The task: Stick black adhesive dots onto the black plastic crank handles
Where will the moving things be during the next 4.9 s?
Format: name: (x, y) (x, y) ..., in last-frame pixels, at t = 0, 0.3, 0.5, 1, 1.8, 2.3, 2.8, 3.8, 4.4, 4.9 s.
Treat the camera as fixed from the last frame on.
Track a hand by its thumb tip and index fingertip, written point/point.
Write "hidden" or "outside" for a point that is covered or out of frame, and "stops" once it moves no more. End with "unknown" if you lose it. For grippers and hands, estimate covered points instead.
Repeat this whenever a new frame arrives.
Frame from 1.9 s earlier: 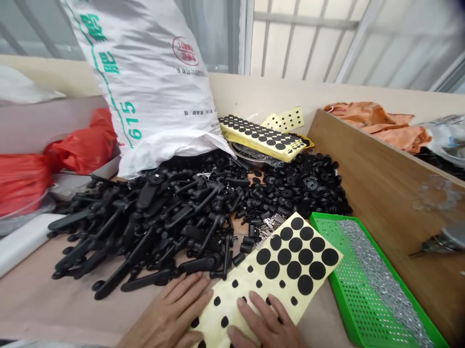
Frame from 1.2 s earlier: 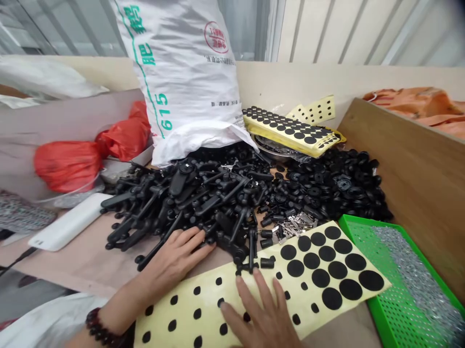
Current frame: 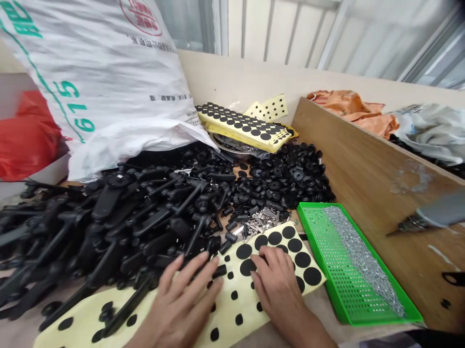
black adhesive dot: (248, 268) (248, 268) (248, 268) (250, 264) (238, 277) (246, 283) (287, 251) (254, 275) (258, 278) (256, 280)
black plastic crank handle: hidden hidden hidden hidden hidden hidden (217, 202) (240, 279) stops
left hand: (206, 296)/(222, 284) (244, 303)/(248, 292) (243, 301)/(251, 289) (248, 286)/(251, 270) (224, 274)/(233, 263) (209, 195)/(214, 200) (212, 208)/(220, 209) (239, 296)/(251, 265) (237, 299)/(251, 266) (237, 298)/(246, 263)
right hand: (260, 270)/(250, 261) (262, 271)/(252, 264) (262, 269)/(253, 266) (261, 266)/(254, 269) (259, 281)/(251, 283) (259, 278)/(257, 279) (279, 249)/(278, 249) (262, 273)/(267, 275) stops

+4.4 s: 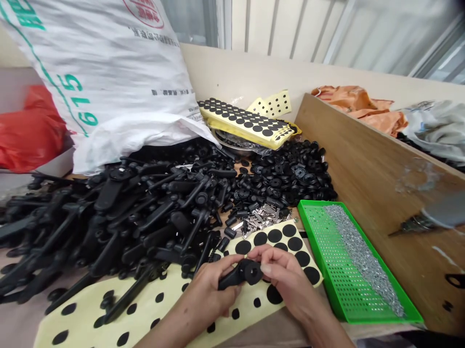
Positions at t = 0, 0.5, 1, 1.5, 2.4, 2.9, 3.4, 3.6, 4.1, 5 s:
black adhesive dot: (252, 272) (251, 272) (249, 273) (249, 273) (242, 283) hidden hidden hidden hidden hidden
black plastic crank handle: (239, 275) (239, 276) (238, 276) (238, 276) (229, 289) hidden hidden hidden hidden hidden
left hand: (234, 292)/(249, 262) (235, 292)/(245, 258) (237, 287)/(249, 258) (244, 279)/(247, 261) (239, 286)/(243, 272) unknown
right hand: (262, 268)/(266, 272) (260, 270)/(264, 273) (258, 270)/(262, 273) (258, 270)/(262, 274) (246, 275)/(237, 275) (247, 258)/(241, 256) (250, 256)/(243, 251) (254, 255)/(246, 252) (254, 251)/(247, 252) (252, 256)/(251, 262)

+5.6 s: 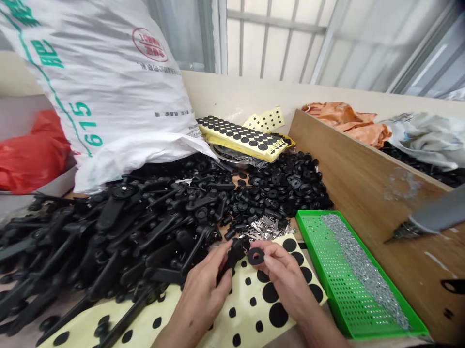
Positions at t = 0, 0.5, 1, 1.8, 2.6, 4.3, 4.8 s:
black adhesive dot: (256, 256) (247, 269) (245, 273) (243, 274) (241, 273) hidden hidden
black plastic crank handle: (232, 257) (234, 270) (233, 275) (232, 277) (230, 276) hidden hidden
left hand: (226, 266)/(233, 241) (233, 281)/(243, 257) (226, 286)/(245, 263) (226, 287)/(247, 265) (236, 274)/(240, 265) outside/(271, 344) (275, 336)/(281, 316)
right hand: (265, 255)/(264, 263) (258, 268)/(260, 275) (255, 270)/(258, 278) (253, 271)/(256, 280) (255, 268)/(248, 275) (291, 319)/(283, 309) (292, 312)/(287, 320)

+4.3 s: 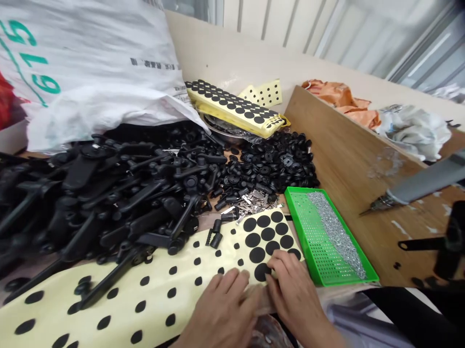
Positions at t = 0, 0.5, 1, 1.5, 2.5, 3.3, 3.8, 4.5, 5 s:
black adhesive dot: (262, 272) (264, 270) (261, 272) (265, 273) (253, 247) (250, 249) (246, 251) (238, 261) (195, 322)
black plastic crank handle: hidden hidden hidden hidden (240, 251) (238, 255) (233, 253) (225, 264) (189, 330)
left hand: (247, 312)/(255, 295) (258, 289)/(264, 274) (263, 297)/(262, 281) (187, 212)/(195, 196) (242, 254)/(253, 241) (241, 247)/(251, 244) (241, 252)/(244, 245) (235, 262)/(236, 251) unknown
right hand: (273, 275)/(267, 268) (275, 270)/(270, 276) (274, 279)/(271, 289) (275, 272)/(279, 280) (262, 250)/(266, 252) (259, 252)/(263, 254) (254, 253)/(259, 253) (250, 250)/(248, 249) (203, 324)/(189, 303)

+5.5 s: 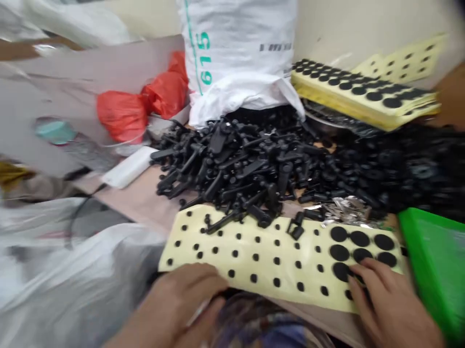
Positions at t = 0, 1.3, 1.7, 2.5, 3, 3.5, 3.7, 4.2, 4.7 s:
black adhesive dot: (341, 272) (343, 281) (351, 277) (374, 271) (366, 264) (350, 261) (351, 263) (345, 261) (341, 260)
black plastic crank handle: hidden hidden hidden (321, 200) (331, 242) (329, 249) stops
left hand: (215, 292)/(228, 291) (286, 220)/(299, 217) (275, 205)/(284, 199) (317, 197)/(327, 195) (325, 250)/(353, 243) (318, 259)/(349, 252) (314, 259)/(342, 253) (315, 260)/(339, 256) (318, 261)/(341, 264)
right hand: (347, 283)/(346, 272) (365, 290)/(362, 297) (373, 290)/(372, 299) (396, 279)/(397, 292) (390, 276)/(394, 283) (371, 271)/(375, 279) (372, 272)/(376, 281) (365, 269)/(369, 279) (360, 267)/(363, 277)

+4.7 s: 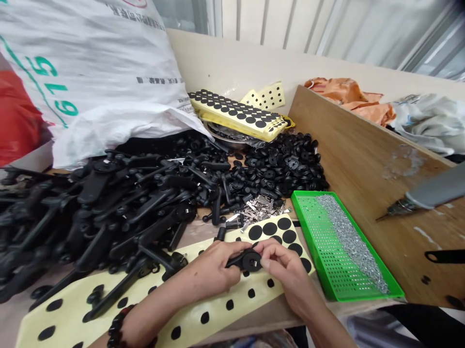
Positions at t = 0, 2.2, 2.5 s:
left hand: (232, 275)/(254, 264) outside (248, 295)/(248, 288)

